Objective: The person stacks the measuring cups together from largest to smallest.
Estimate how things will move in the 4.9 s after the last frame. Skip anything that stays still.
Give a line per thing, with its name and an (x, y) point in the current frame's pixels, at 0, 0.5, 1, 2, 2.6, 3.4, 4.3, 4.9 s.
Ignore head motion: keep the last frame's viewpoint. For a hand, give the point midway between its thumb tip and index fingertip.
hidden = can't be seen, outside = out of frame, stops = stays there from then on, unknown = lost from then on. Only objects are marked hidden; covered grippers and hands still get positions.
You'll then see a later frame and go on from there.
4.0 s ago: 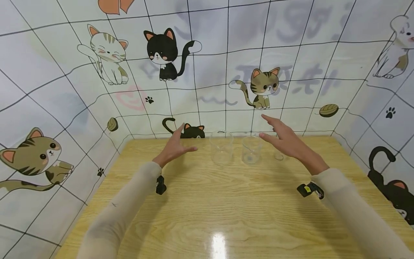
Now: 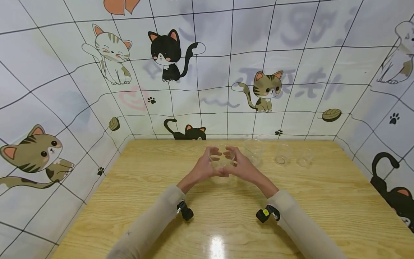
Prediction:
largest clear measuring cup: (222, 162) (223, 168) (225, 174) (226, 179) stops
left hand: (226, 161) (227, 168) (228, 172) (230, 176) stops
right hand: (226, 157) (226, 164) (227, 169) (231, 174) (255, 144) (251, 143) stops

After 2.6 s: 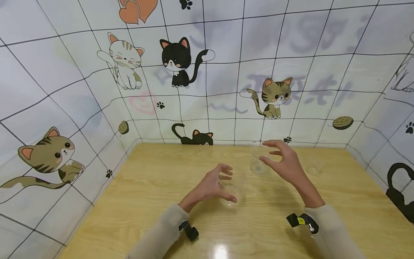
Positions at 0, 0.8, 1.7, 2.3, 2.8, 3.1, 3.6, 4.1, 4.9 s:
left hand: (237, 183) (237, 183) (237, 183) (237, 184) (238, 183) (238, 185) (242, 188) stops

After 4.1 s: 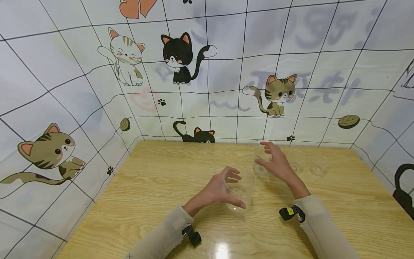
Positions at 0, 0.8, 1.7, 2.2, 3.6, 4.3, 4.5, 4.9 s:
right hand: (260, 151) (262, 149) (259, 145) (258, 147) (255, 145) (254, 146) stops

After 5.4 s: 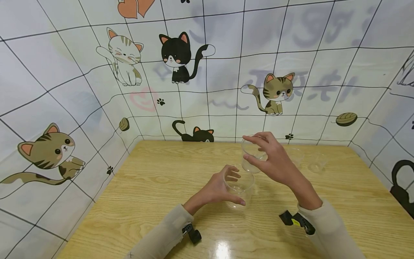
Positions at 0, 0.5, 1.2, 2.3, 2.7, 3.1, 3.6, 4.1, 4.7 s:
second-largest clear measuring cup: (254, 156) (252, 157) (248, 159) (246, 162) (245, 162) (245, 163) (244, 164) (243, 165) (242, 167)
right hand: (248, 147) (246, 149) (241, 152) (239, 155) (239, 155) (238, 156) (237, 157) (236, 158) (234, 160)

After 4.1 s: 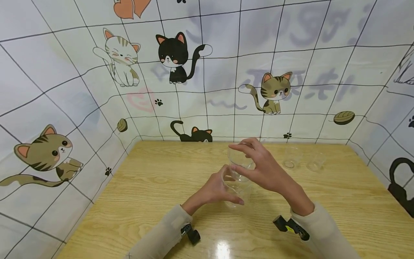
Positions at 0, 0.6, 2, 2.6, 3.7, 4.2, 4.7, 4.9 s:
second-largest clear measuring cup: (241, 165) (239, 166) (237, 168) (236, 170) stops
right hand: (234, 158) (232, 160) (230, 162) (228, 162) stops

